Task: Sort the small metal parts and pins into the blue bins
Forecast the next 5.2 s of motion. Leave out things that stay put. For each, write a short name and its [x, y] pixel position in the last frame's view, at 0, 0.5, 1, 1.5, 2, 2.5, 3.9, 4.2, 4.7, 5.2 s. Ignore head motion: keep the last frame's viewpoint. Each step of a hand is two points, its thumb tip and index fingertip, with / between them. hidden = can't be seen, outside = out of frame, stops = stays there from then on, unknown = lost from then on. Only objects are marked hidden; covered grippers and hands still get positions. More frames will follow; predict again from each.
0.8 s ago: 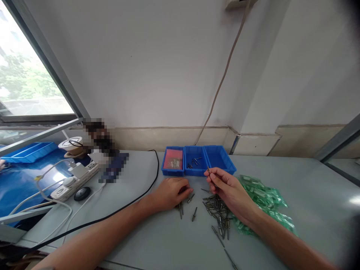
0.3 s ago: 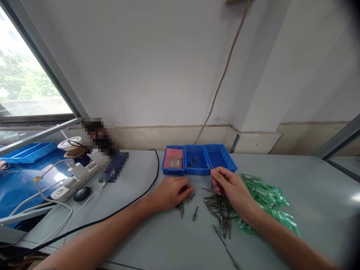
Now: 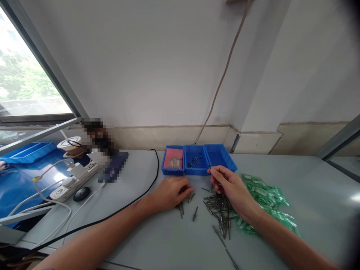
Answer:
small metal pin: [211, 171] [211, 176] [211, 181] [211, 186] stops
slender silver metal pin: [206, 190] [206, 189] [210, 178] [210, 177] [208, 173] [209, 176] [208, 172] [209, 172] [213, 168] [210, 171]
right hand: [210, 168]/[208, 173] [207, 187]/[208, 192] [210, 177]/[207, 183] [208, 176]/[211, 180] [208, 173]/[206, 175] [206, 176]/[208, 178] [208, 174]/[210, 177] [208, 174]/[211, 176] [214, 167]/[211, 173] [211, 171]/[210, 176]

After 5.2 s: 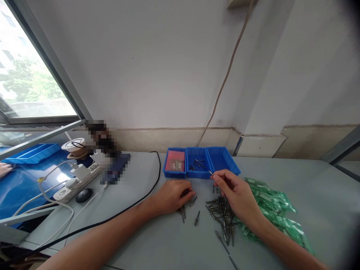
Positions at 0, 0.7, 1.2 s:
slender silver metal pin: [212, 174] [207, 182] [209, 178]

